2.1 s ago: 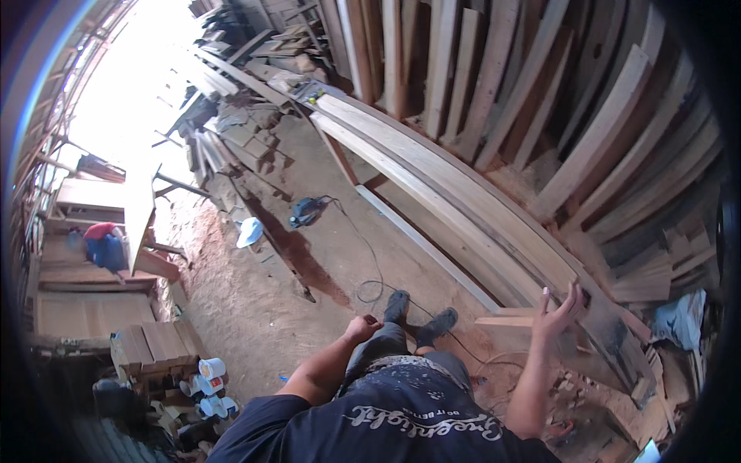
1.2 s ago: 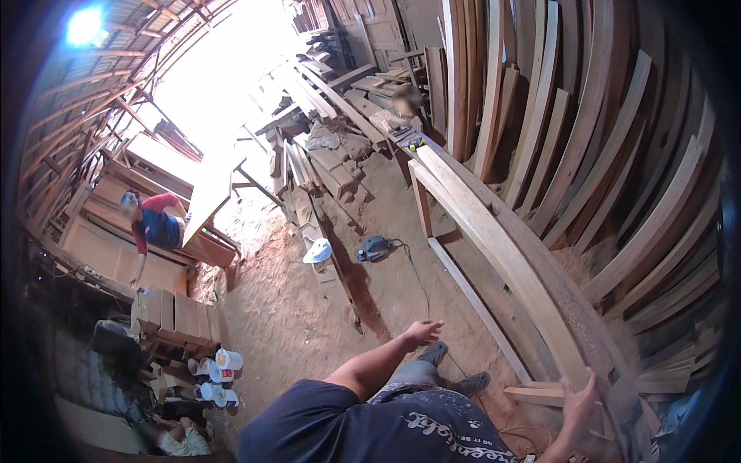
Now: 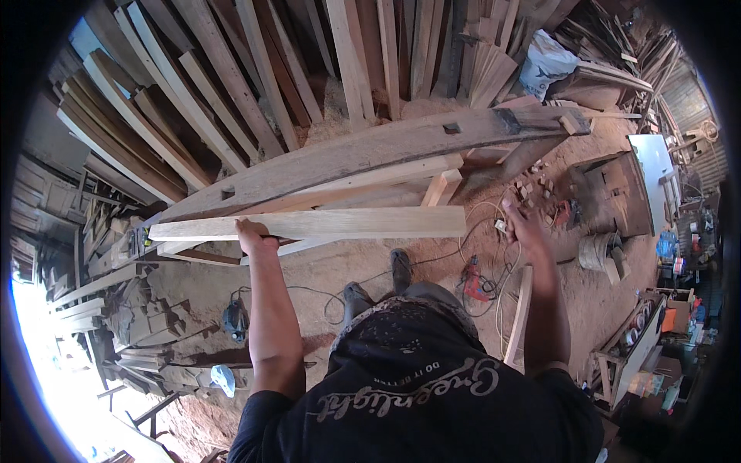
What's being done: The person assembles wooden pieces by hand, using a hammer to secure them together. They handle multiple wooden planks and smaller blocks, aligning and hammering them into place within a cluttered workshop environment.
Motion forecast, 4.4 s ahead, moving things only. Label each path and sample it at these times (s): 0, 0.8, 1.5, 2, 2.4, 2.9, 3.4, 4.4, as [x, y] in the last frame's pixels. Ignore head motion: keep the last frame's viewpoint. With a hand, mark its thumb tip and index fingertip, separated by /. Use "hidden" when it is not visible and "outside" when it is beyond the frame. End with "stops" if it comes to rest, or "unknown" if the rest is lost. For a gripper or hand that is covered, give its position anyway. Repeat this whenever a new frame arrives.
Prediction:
long pale wooden plank: [310, 223] [301, 227] [306, 286] [306, 306] [306, 322] [281, 347] [268, 355] [204, 397]
left hand: [237, 219]/[249, 210] [249, 226]/[258, 215] [251, 293]/[259, 280] [265, 310]/[280, 294] [263, 339]/[277, 319] [237, 358]/[252, 337] [211, 356]/[222, 337] [215, 432]/[227, 422]
right hand: [504, 209]/[505, 223] [465, 223]/[466, 216] [444, 256]/[448, 237] [462, 259]/[461, 243] [452, 269]/[450, 248] [412, 369]/[403, 346] [370, 423]/[363, 392] outside/[247, 459]

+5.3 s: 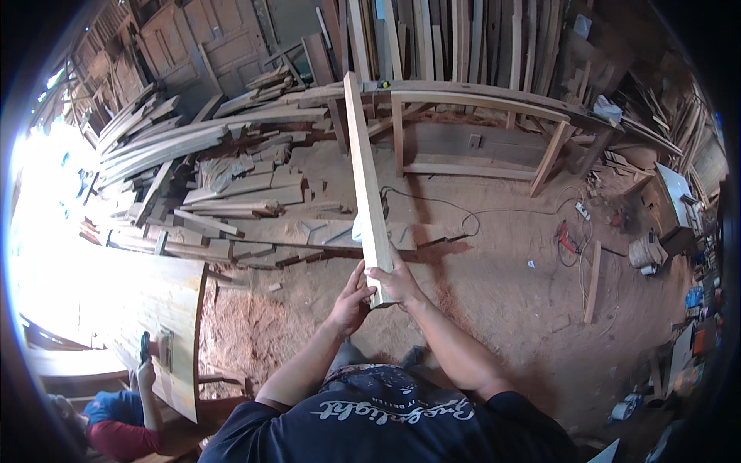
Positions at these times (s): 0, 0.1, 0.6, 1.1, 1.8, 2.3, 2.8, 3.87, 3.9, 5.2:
long pale wooden plank: [366, 185] [352, 184] [302, 177] [293, 172] [296, 172] [285, 147] [307, 147] [302, 180] [297, 186] [238, 221]
left hand: [374, 289]/[365, 261] [363, 291]/[355, 263] [306, 280]/[300, 251] [284, 255]/[296, 240] [280, 261]/[292, 244] [284, 215]/[281, 199] [308, 230]/[304, 210] [301, 206]/[308, 210] [298, 209]/[306, 214] [238, 271]/[240, 263]
right hand: [369, 272]/[375, 241] [353, 270]/[363, 240] [299, 260]/[313, 237] [284, 239]/[311, 215] [284, 248]/[313, 224] [286, 199]/[292, 196] [333, 204]/[314, 211] [313, 247]/[299, 252] [305, 256]/[291, 261] [377, 306]/[378, 305]

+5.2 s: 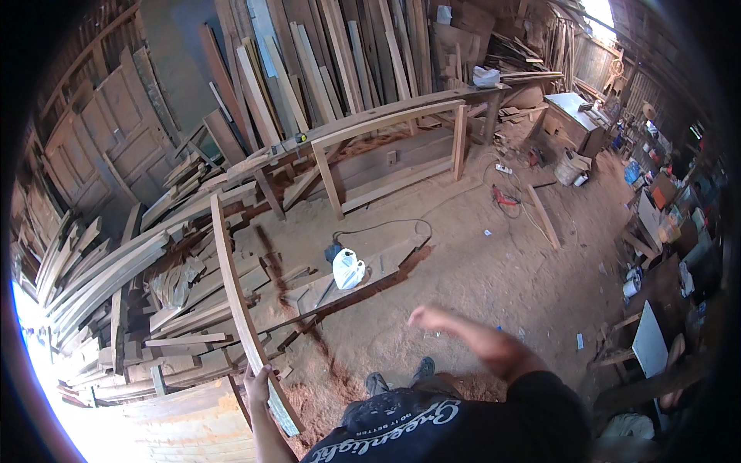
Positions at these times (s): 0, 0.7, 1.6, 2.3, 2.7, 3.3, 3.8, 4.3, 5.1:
long pale wooden plank: [240, 318] [244, 317] [248, 312] [371, 209] [421, 167] [452, 144] [472, 136] [461, 127] [442, 105]
left hand: [268, 367]/[262, 360] [276, 369]/[272, 363] [283, 365]/[271, 353] [394, 252]/[385, 245] [437, 198]/[430, 196] [485, 176]/[461, 175] [471, 140]/[462, 151] [453, 119]/[450, 126] [413, 104]/[408, 120]
right hand: [411, 324]/[410, 323] [528, 251]/[523, 242] [397, 345]/[398, 342] [513, 341]/[513, 345] [508, 309]/[508, 312] [498, 200]/[501, 193] [535, 171]/[532, 172] [541, 151]/[540, 152] [483, 91]/[480, 98]

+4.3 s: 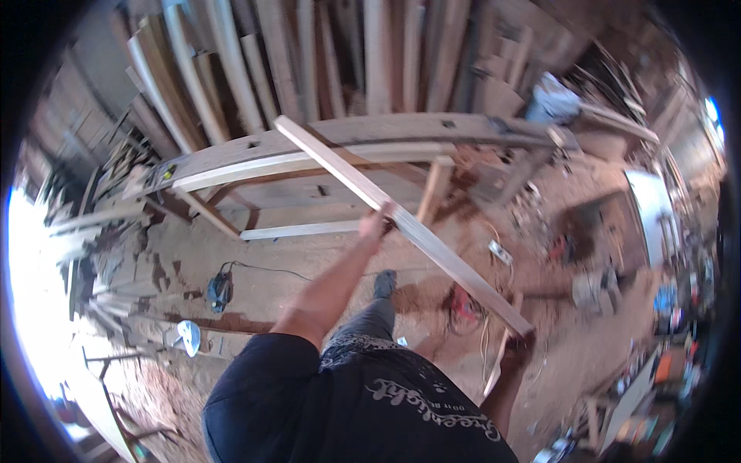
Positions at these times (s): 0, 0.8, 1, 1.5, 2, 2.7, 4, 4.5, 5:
long pale wooden plank: [403, 220] [364, 172] [360, 163] [344, 158] [345, 155] [372, 150] [350, 176] [357, 193] [350, 196]
left hand: [388, 201]/[386, 207] [302, 157]/[292, 181] [285, 157]/[279, 172] [261, 161]/[261, 159] [276, 151]/[267, 165] [309, 148]/[302, 153] [266, 188]/[291, 162] [277, 202]/[303, 182] [268, 209]/[296, 181]
right hand: [529, 336]/[530, 328] [504, 158]/[495, 165] [499, 144]/[488, 152] [495, 137]/[482, 136] [494, 134]/[486, 132] [515, 123]/[505, 118] [499, 203]/[503, 181] [507, 210]/[507, 192] [504, 221]/[506, 196]

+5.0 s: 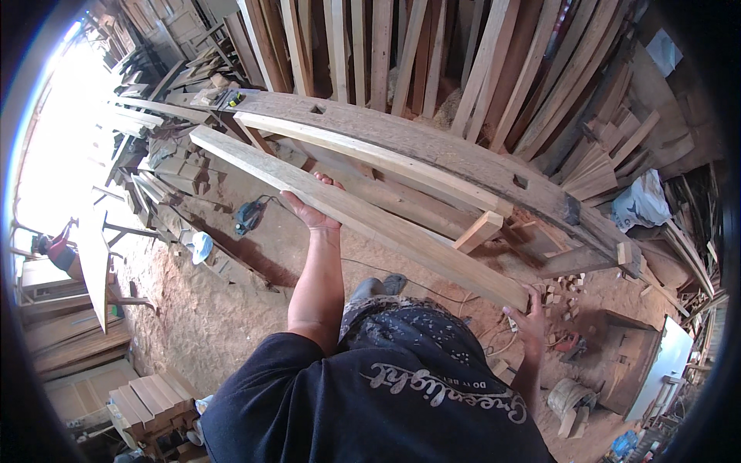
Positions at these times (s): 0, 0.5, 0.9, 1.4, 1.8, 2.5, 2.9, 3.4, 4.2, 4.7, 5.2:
long pale wooden plank: [359, 215] [352, 208] [372, 196] [386, 208] [376, 210] [359, 219] [361, 220] [358, 225] [333, 222] [340, 220] [371, 218]
left hand: [280, 194]/[317, 176] [291, 192]/[324, 172] [323, 171]/[347, 163] [329, 165]/[345, 160] [325, 163]/[329, 164] [301, 174]/[312, 175] [298, 178]/[310, 175] [312, 179]/[316, 180] [295, 190]/[301, 186] [318, 188]/[314, 197] [318, 177]/[324, 181]
right hand: [505, 310]/[525, 284] [510, 315]/[518, 296] [527, 299]/[532, 289] [539, 294]/[535, 283] [524, 294]/[511, 290] [491, 326]/[501, 302] [494, 325]/[505, 299] [505, 308]/[500, 300] [467, 312]/[487, 302] [481, 309]/[489, 311] [515, 287]/[505, 282]

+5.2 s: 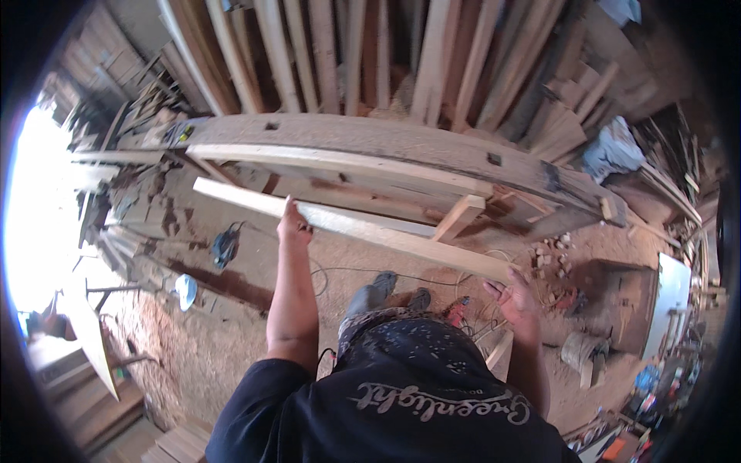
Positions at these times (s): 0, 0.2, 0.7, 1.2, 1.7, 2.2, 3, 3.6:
long pale wooden plank: [353, 229] [375, 239] [410, 234] [414, 227] [458, 249] [472, 253] [451, 264] [398, 251]
left hand: [289, 196]/[296, 199] [307, 207]/[311, 216] [358, 220]/[347, 223] [436, 249]/[436, 221] [466, 266]/[473, 239] [461, 270]/[465, 242] [415, 275]/[430, 250] [366, 260]/[383, 234]
right hand: [512, 268]/[500, 264] [520, 268]/[512, 262] [507, 239]/[515, 230] [465, 231]/[480, 225] [516, 246]/[528, 240] [532, 247]/[545, 242] [574, 278]/[574, 258] [459, 208]/[470, 210]

